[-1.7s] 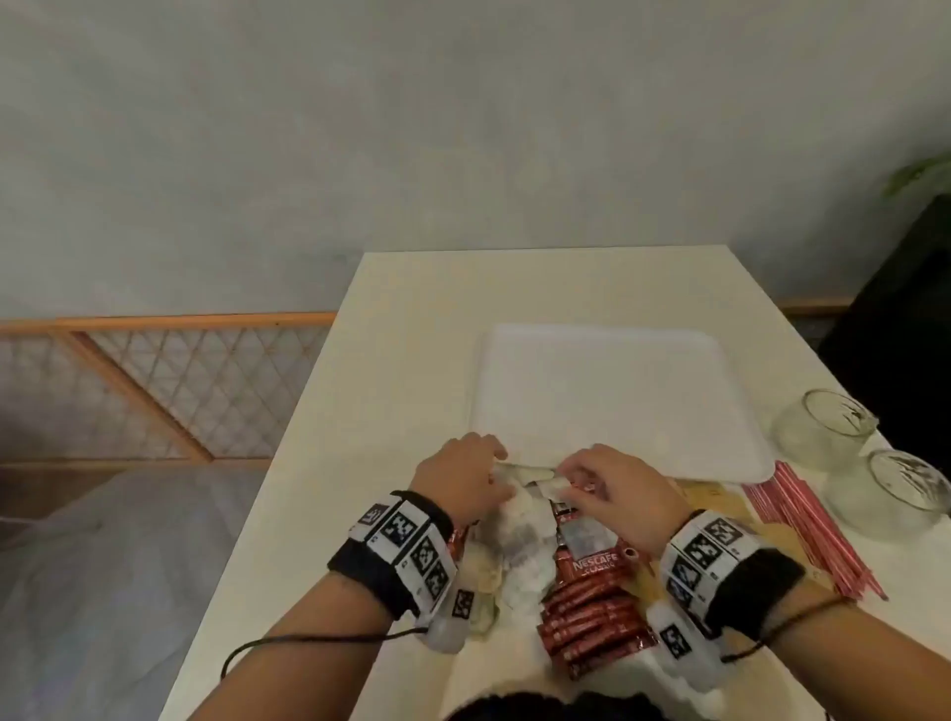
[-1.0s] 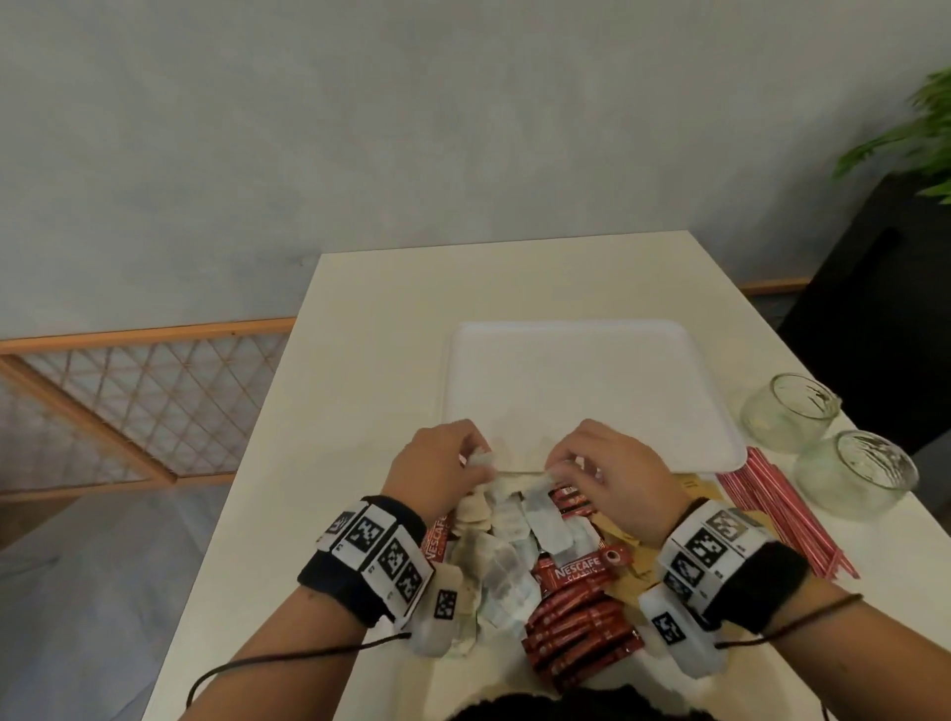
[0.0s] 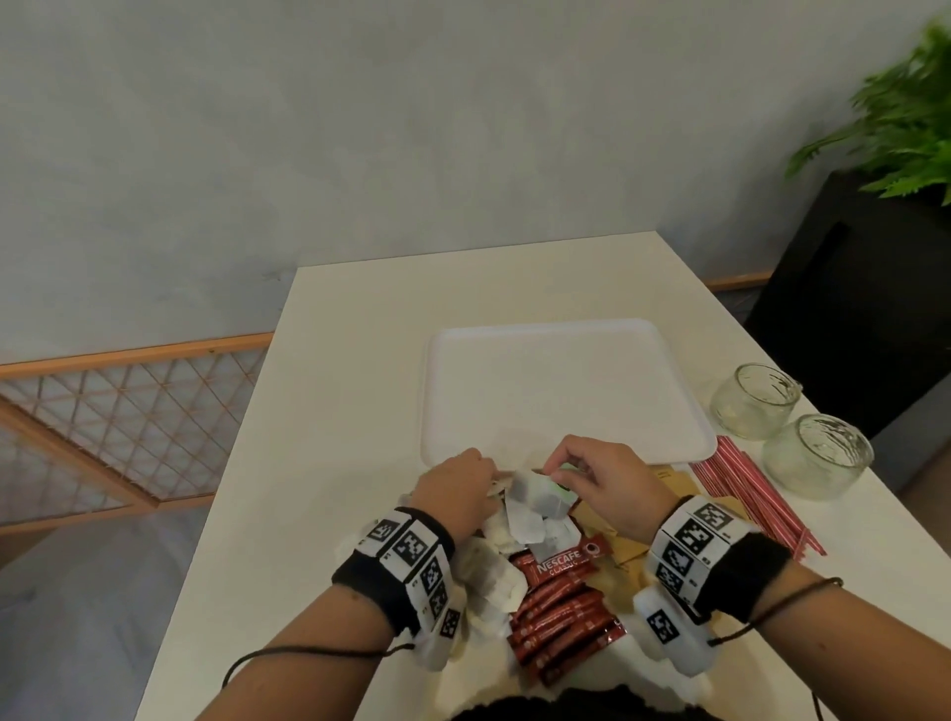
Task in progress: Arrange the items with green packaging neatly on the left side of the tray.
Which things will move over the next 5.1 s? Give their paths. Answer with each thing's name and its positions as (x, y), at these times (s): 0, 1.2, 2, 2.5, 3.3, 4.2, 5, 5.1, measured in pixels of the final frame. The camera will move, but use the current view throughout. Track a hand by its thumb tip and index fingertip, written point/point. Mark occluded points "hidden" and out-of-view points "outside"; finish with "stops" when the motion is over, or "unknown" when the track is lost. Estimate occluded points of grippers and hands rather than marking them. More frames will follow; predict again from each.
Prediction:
green-tagged tea bag: hidden (481, 378) (437, 329) (428, 311) stops
green-tagged tea bag: hidden (445, 363) (414, 340) (445, 329) (482, 348) (452, 313) stops
green-tagged tea bag: hidden hidden hidden hidden hidden (435, 332) (486, 332) (490, 343)
left hand: (494, 486)/(492, 472) (452, 360)/(451, 368) (416, 337)/(418, 343) (449, 325)/(454, 335) (427, 345)/(427, 341) (435, 335)/(443, 328) (456, 360)/(454, 367) (454, 357)/(454, 360)
right hand: (553, 472)/(548, 477) (492, 370)/(491, 365) (441, 316)/(436, 318) (451, 324)/(454, 327) (487, 337)/(485, 340) (476, 318)/(456, 307) (491, 326)/(480, 319) (495, 336)/(488, 329)

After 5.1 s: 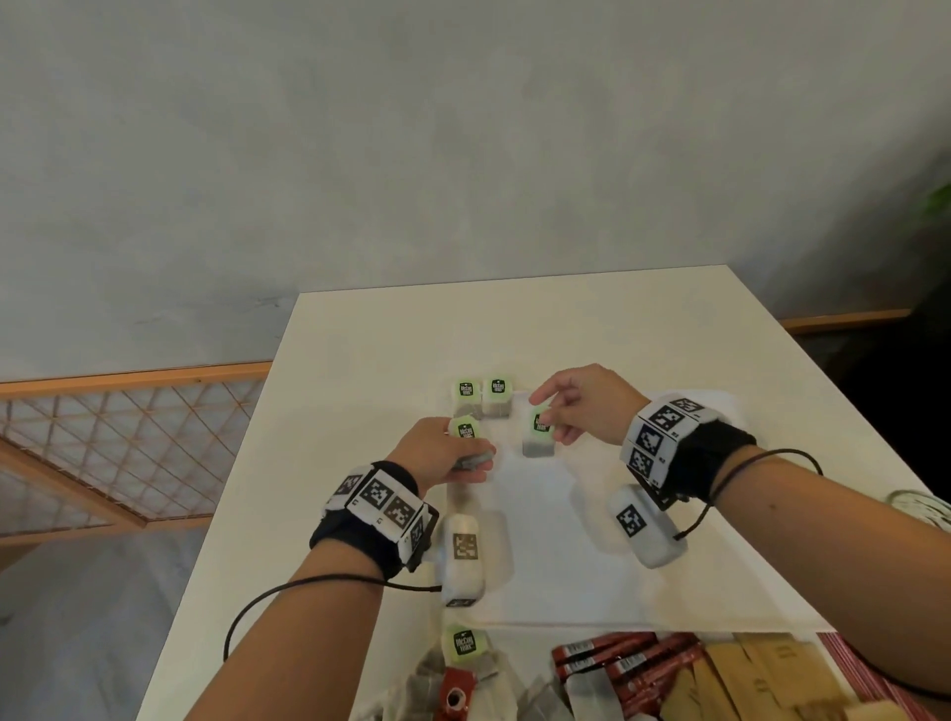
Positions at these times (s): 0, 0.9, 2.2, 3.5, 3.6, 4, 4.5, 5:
green-tagged tea bag: (538, 430) (517, 392) (518, 382) hidden hidden (522, 395) (524, 393) (531, 406)
green-tagged tea bag: (468, 437) (463, 436) (495, 434) (503, 409) stops
green-tagged tea bag: hidden hidden (441, 417) (465, 411) (465, 411) (467, 404) (468, 404) (470, 420)
left hand: (489, 445)/(488, 445) (465, 440)/(480, 438) (441, 415)/(456, 418) (465, 436)/(443, 390) (466, 433)/(451, 390) (467, 422)/(465, 379) (469, 422)/(469, 381) (519, 580)/(533, 524)
right hand: (543, 417)/(534, 406) (523, 383)/(521, 374) (501, 412)/(501, 416) (510, 387)/(506, 392) (504, 385)/(501, 389) (522, 380)/(519, 373) (535, 398)/(523, 386) (571, 563)/(558, 543)

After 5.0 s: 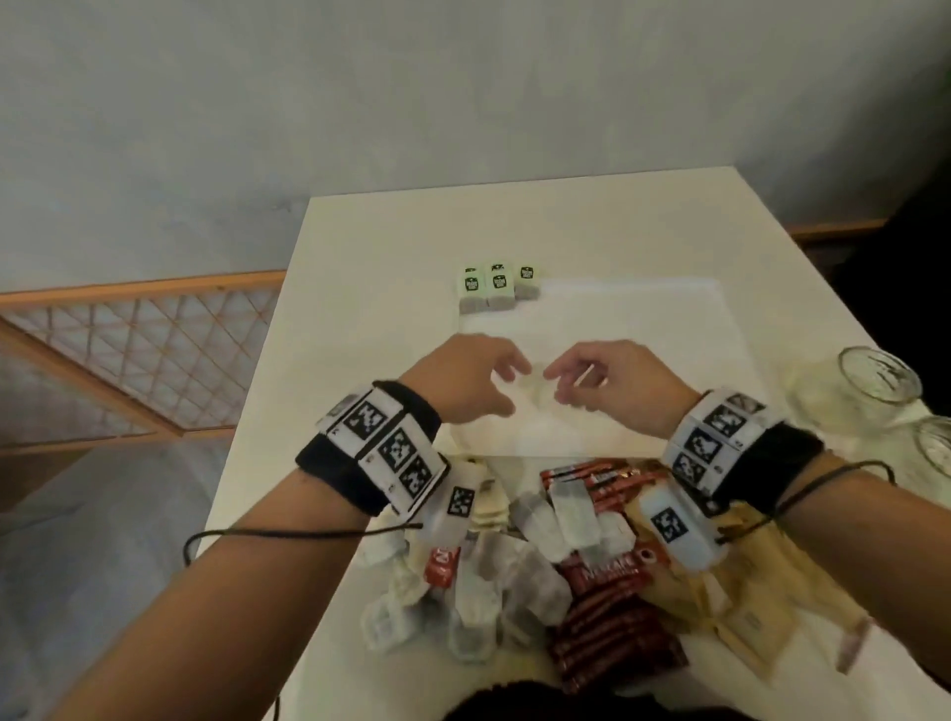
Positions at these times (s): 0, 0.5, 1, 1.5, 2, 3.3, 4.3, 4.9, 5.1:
green-tagged tea bag: hidden hidden hidden hidden hidden hidden (615, 404) (548, 317) (535, 298)
left hand: (513, 407)/(527, 368) (551, 541)/(549, 484) (548, 520)/(546, 487) (537, 515)/(527, 489) (593, 529)/(582, 507) (620, 515)/(586, 474) (569, 413)/(582, 411) (497, 305)/(506, 302) (487, 302)/(496, 302)
right hand: (558, 396)/(547, 380) (576, 525)/(554, 477) (592, 550)/(578, 510) (584, 538)/(580, 497) (586, 517)/(584, 484) (610, 483)/(593, 459) (621, 401)/(617, 393) (553, 301)/(552, 298) (541, 281)/(538, 280)

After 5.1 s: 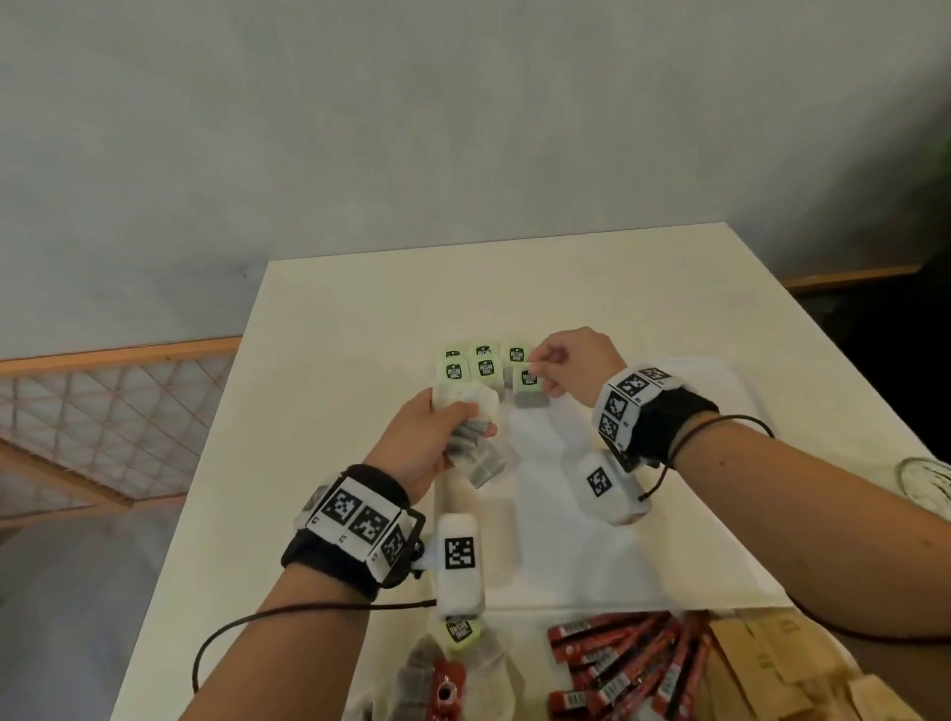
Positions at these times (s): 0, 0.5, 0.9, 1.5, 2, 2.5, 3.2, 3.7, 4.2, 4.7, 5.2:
green-tagged tea bag: hidden hidden (514, 459) (537, 447) (563, 453) (500, 422) (490, 389) stops
green-tagged tea bag: hidden hidden hidden hidden hidden hidden hidden (497, 433) (545, 439) (519, 436) (464, 414)
left hand: (473, 404)/(484, 402) (477, 405)/(488, 404) (494, 405)/(504, 401) (555, 456)/(564, 457) (552, 447)/(551, 439) (422, 393)/(426, 390) (437, 402)/(437, 393) (531, 448)/(523, 436) (491, 439)/(481, 416) (533, 450)/(536, 456) (428, 420)/(434, 426)
right hand: (534, 367)/(530, 366) (525, 364)/(526, 346) (521, 476)/(521, 433) (580, 454)/(553, 465) (575, 439)/(565, 433) (503, 400)/(501, 399) (501, 356)/(499, 347) (523, 435)/(522, 447) (559, 410)/(563, 423) (551, 432)/(528, 427) (469, 396)/(466, 395)

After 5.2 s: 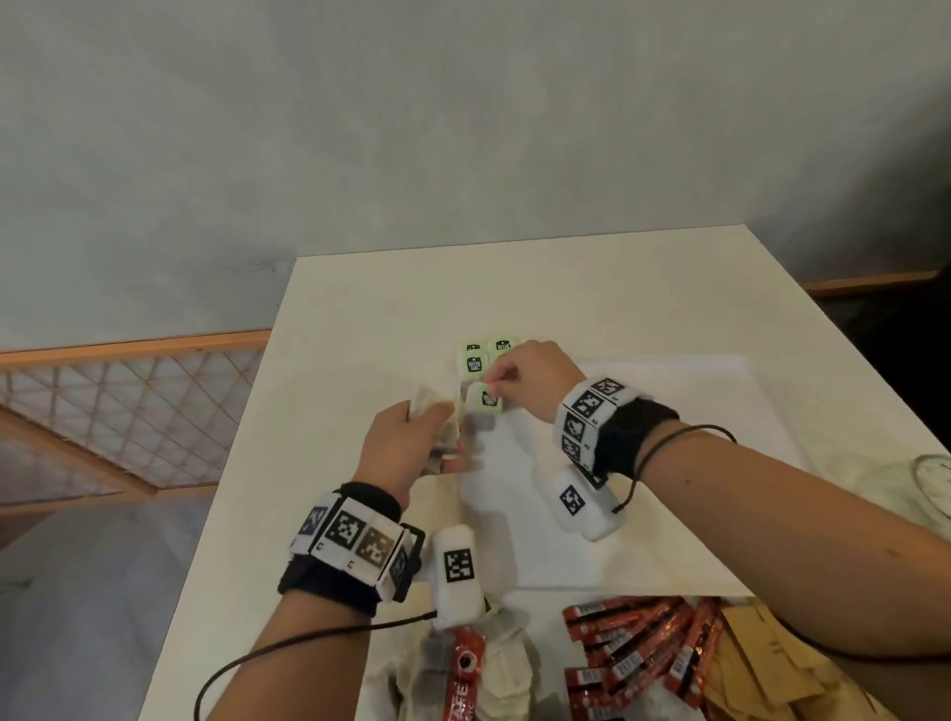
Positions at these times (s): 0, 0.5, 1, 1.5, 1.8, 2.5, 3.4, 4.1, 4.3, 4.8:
green-tagged tea bag: (484, 404) (479, 388) stops
green-tagged tea bag: hidden hidden (522, 428) (559, 434) (565, 435) (542, 379) stops
green-tagged tea bag: hidden hidden hidden hidden hidden hidden (537, 428) (580, 445) (563, 435) (566, 421)
left hand: (452, 407)/(456, 414) (471, 427)/(469, 424) (540, 475)/(532, 462) (580, 443)/(570, 421) (558, 428)/(546, 424) (495, 423)/(492, 425) (546, 430)/(550, 413) (591, 442)/(588, 422) (561, 429)/(560, 407) (471, 421)/(476, 421)
right hand: (490, 387)/(487, 386) (474, 362)/(474, 353) (528, 406)/(536, 413) (589, 407)/(574, 401) (567, 421)/(570, 427) (551, 364)/(550, 372) (558, 419)/(560, 424) (599, 410)/(597, 414) (587, 401)/(575, 410) (572, 401)/(571, 404)

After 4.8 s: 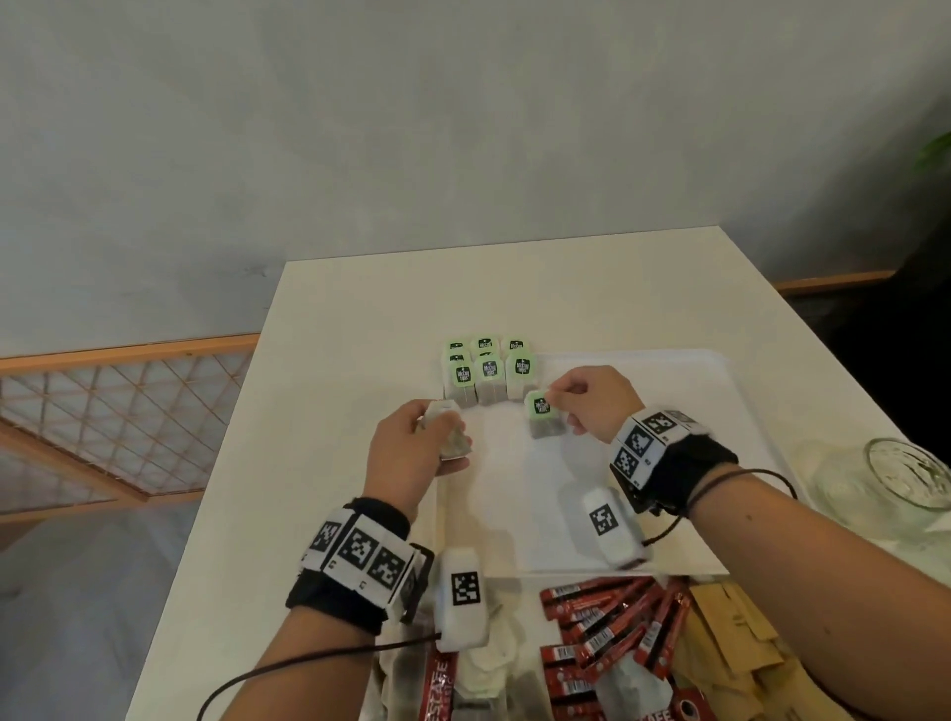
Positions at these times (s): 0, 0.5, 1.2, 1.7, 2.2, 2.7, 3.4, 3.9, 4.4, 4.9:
green-tagged tea bag: (542, 413) (495, 388) stops
green-tagged tea bag: (447, 427) (438, 423) (499, 416) (526, 428) (538, 439) (529, 387) (525, 380) stops
green-tagged tea bag: hidden hidden (472, 427) (487, 433) (502, 440) (452, 420) (503, 406) (471, 416) (462, 388) (462, 393)
left hand: (452, 414)/(456, 415) (443, 411)/(443, 412) (489, 410)/(479, 414) (521, 410)/(510, 380) (508, 418)/(510, 421) (442, 394)/(458, 393) (510, 396)/(496, 393) (465, 402)/(465, 407) (455, 381)/(448, 380) (467, 406)/(453, 389)
right hand: (549, 395)/(549, 398) (504, 372)/(506, 369) (495, 397)/(510, 409) (544, 390)/(537, 417) (541, 412)/(541, 421) (532, 369)/(531, 372) (509, 396)/(515, 402) (503, 411)/(501, 414) (548, 395)/(548, 392) (535, 396)/(548, 386)

